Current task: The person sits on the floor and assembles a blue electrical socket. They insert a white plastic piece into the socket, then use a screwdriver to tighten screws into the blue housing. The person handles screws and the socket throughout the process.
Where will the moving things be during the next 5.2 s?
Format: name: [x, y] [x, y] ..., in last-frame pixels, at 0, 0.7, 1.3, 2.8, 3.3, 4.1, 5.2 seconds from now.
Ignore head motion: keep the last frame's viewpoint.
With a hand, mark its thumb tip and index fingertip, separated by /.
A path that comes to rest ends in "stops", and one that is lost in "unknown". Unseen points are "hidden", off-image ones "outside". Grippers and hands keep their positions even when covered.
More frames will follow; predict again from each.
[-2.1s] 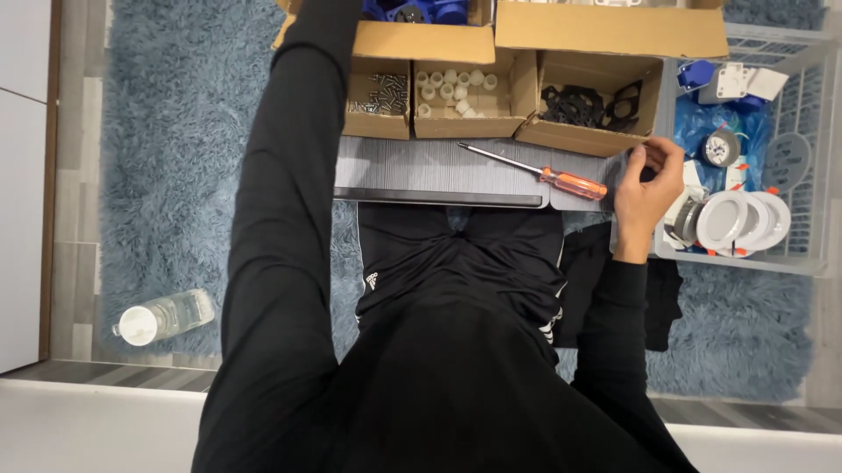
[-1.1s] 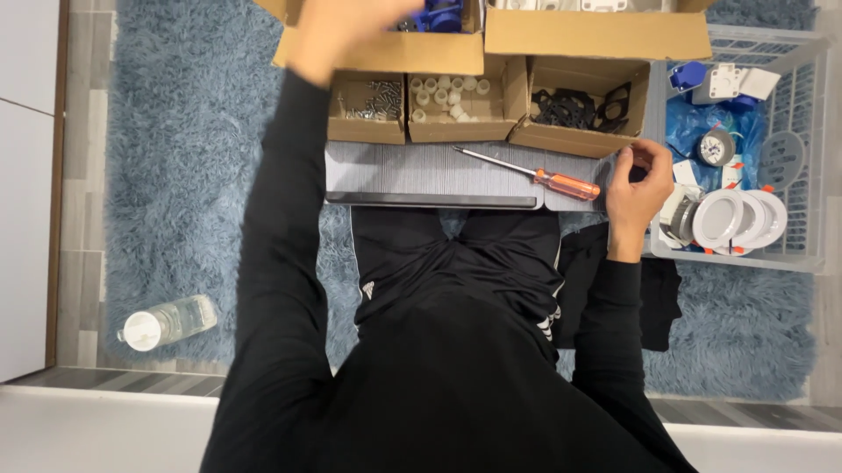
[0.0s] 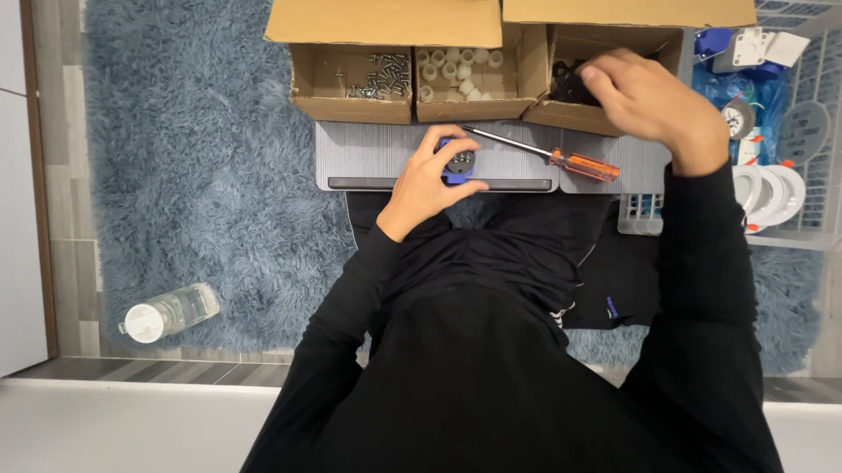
blue socket with black terminal core: [457, 160] [462, 161] [463, 155] [469, 157] [467, 154] [488, 159] [492, 160]
black rubber gasket: hidden hidden hidden [630, 119] [603, 131] [564, 177] [511, 167]
left hand: [486, 183]/[477, 150] [478, 181]/[476, 139] [477, 178]/[467, 133] [487, 176]/[468, 135] [483, 175]/[468, 133] [502, 184]/[481, 138] [479, 173]/[480, 136]
right hand: [588, 71]/[583, 77] [585, 95]/[581, 77] [600, 85]/[604, 80] [607, 107]/[606, 102] [626, 138]/[628, 133] [584, 186]/[583, 185] [533, 165]/[539, 161]

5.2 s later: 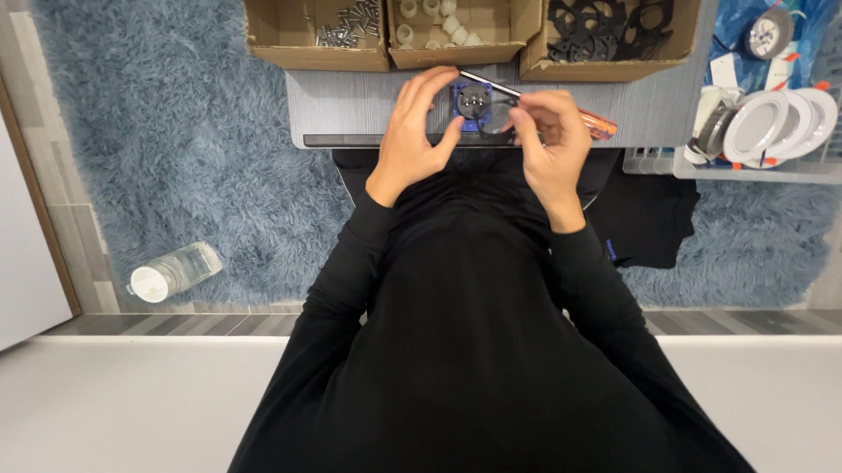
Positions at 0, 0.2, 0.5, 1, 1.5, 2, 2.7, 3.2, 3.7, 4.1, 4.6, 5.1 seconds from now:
blue socket with black terminal core: [472, 104] [474, 106] [478, 101] [471, 103] [474, 104] [473, 106] [475, 108] [474, 108] [473, 106] [470, 104] [480, 126] [490, 135]
black rubber gasket: [492, 112] [487, 108] [480, 102] [471, 102] [474, 103] [473, 103] [475, 105] [474, 107] [473, 112] [468, 110] [479, 131] [488, 140]
left hand: [459, 119]/[458, 76] [455, 120]/[456, 83] [463, 122]/[470, 119] [456, 107]/[461, 108] [458, 107]/[463, 108] [457, 109]/[461, 108] [459, 113]/[462, 113] [456, 119]/[459, 115] [451, 126]/[456, 126] [476, 137]/[457, 98] [484, 157]/[468, 97] [493, 163]/[482, 108]
right hand: [516, 109]/[523, 103] [513, 101]/[522, 98] [500, 100]/[513, 91] [482, 116]/[484, 105] [485, 112]/[487, 107] [487, 111]/[489, 111] [488, 113]/[489, 114] [489, 116]/[489, 118] [493, 121]/[487, 124] [494, 118]/[490, 114] [519, 108]/[510, 99] [512, 115]/[513, 114]

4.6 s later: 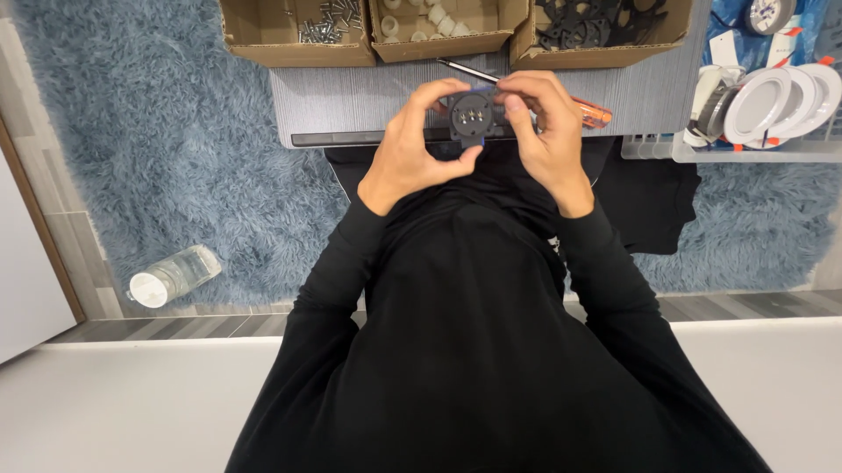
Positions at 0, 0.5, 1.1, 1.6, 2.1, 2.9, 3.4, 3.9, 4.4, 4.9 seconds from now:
blue socket with black terminal core: [471, 117] [482, 126] [484, 131] [483, 136] [483, 138] [445, 111] [445, 108] [415, 116] [416, 115] [463, 119]
black rubber gasket: [471, 122] [481, 132] [483, 136] [483, 140] [483, 142] [446, 115] [447, 112] [417, 122] hidden hidden
white socket housing box: hidden hidden hidden hidden hidden hidden hidden [620, 1] [466, 106] [479, 95]
left hand: [477, 149]/[458, 88] [487, 155]/[472, 99] [492, 157]/[476, 101] [495, 162]/[477, 106] [491, 163]/[477, 111] [467, 136]/[446, 86] [469, 134]/[448, 80] [435, 149]/[408, 94] [428, 145]/[403, 85] [466, 147]/[464, 97]
right hand: [511, 97]/[501, 88] [503, 104]/[505, 103] [503, 102]/[504, 103] [499, 106]/[500, 108] [498, 110]/[498, 108] unknown

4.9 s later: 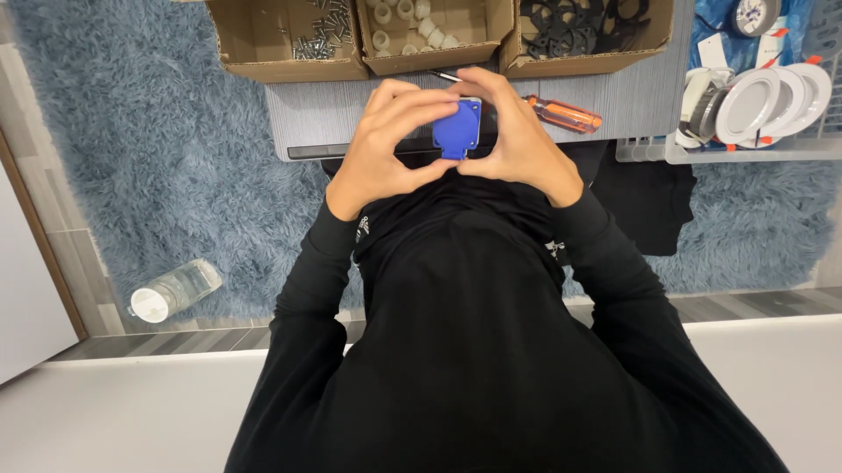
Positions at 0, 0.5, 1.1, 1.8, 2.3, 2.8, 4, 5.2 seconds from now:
blue socket with black terminal core: [457, 129] [457, 131] [448, 132] [442, 142] [433, 129] [426, 120] [422, 134] [441, 131]
white socket housing box: [471, 105] [461, 107] [445, 102] [435, 111] [427, 100] [429, 91] [433, 101] [444, 98]
left hand: [460, 156]/[456, 107] [464, 163]/[457, 110] [463, 153]/[447, 89] [456, 157]/[432, 87] [446, 141]/[421, 90] [438, 128]/[417, 84] [424, 135]/[414, 89] [451, 144]/[423, 87]
right hand: [449, 164]/[460, 73] [450, 167]/[460, 78] [450, 175]/[462, 83] [433, 57]/[424, 29] [376, 12]/[414, 40] [373, 11]/[425, 45] [481, 134]/[490, 105] [478, 116]/[481, 104]

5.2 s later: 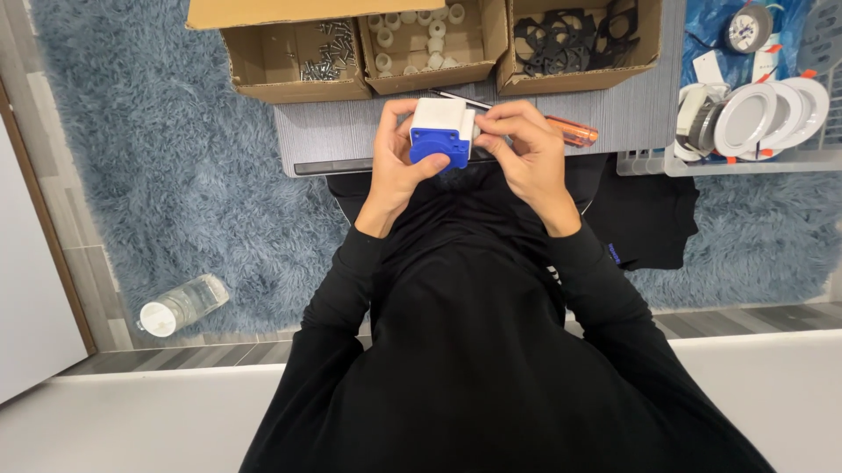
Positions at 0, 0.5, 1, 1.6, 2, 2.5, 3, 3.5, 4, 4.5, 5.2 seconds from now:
blue socket with black terminal core: [439, 147] [449, 154] [446, 157] [468, 167] [431, 134] [446, 131] [448, 121] [445, 126] [444, 118] stops
white socket housing box: [442, 116] [449, 120] [447, 124] [464, 135] [433, 116] [443, 127] stops
orange-handled screwdriver: [539, 124] [539, 124] [539, 124] [539, 124] [531, 120] [555, 118] [489, 92] [325, 45] [371, 35] [520, 71] [516, 90]
small metal screw: hidden hidden hidden hidden hidden hidden hidden hidden [281, 43] [359, 73] [375, 120]
left hand: [449, 159]/[422, 106] [464, 170]/[426, 109] [459, 174]/[426, 112] [482, 188]/[438, 113] [455, 157]/[434, 108] [471, 162]/[443, 110] [473, 151]/[443, 94] [465, 141]/[435, 105] [455, 142]/[418, 91] [360, 107]/[353, 75] [393, 123]/[397, 106]
right hand: [474, 133]/[476, 121] [490, 129]/[490, 125] [495, 157]/[491, 127] [507, 125]/[494, 148] [547, 132]/[564, 114] [586, 135]/[602, 116] [552, 105]/[571, 81] [351, 57]/[342, 26] [417, 37]/[420, 10] [604, 67]/[631, 32] [601, 67]/[621, 33]

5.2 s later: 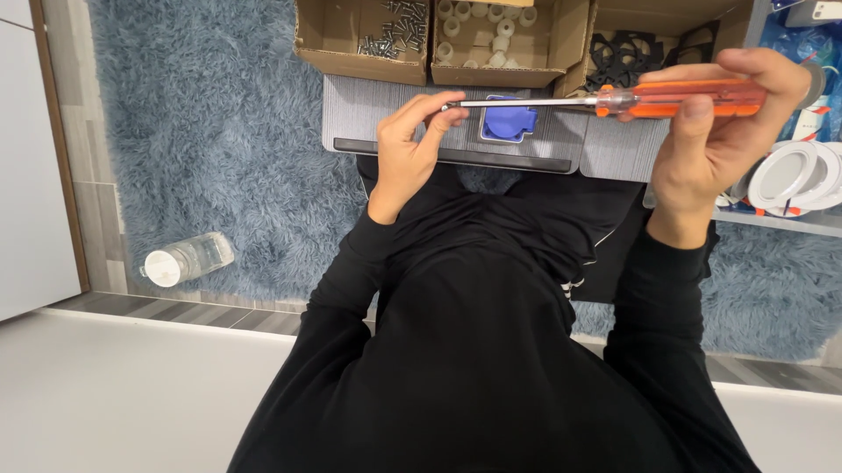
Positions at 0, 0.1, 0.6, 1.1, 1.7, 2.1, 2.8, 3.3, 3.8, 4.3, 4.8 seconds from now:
white socket housing box: [503, 122] [503, 122] [503, 122] [503, 122] [508, 136] [512, 138] [516, 138] stops
orange-handled screwdriver: [606, 101] [608, 103] [610, 114] [598, 118] [609, 104] [594, 98] [586, 86] [591, 85] [593, 84] [604, 82] [592, 81]
small metal screw: [443, 106] [445, 112] [464, 128] [469, 132] [528, 133] [531, 131] [537, 121] stops
left hand: [456, 113]/[462, 97] [458, 117]/[465, 103] [472, 130]/[481, 123] [479, 133]/[484, 129] [489, 148]/[519, 129] [501, 144]/[527, 112] [523, 157]/[523, 102] stops
right hand: [700, 92]/[727, 62] [703, 96]/[732, 59] [689, 115]/[770, 61] [671, 124]/[761, 57] [627, 88]/[739, 7] [606, 82]/[689, 14] [578, 56]/[667, 20] [626, 72]/[649, 20] [584, 50]/[665, 31] [640, 66]/[650, 43] [582, 44]/[656, 22]

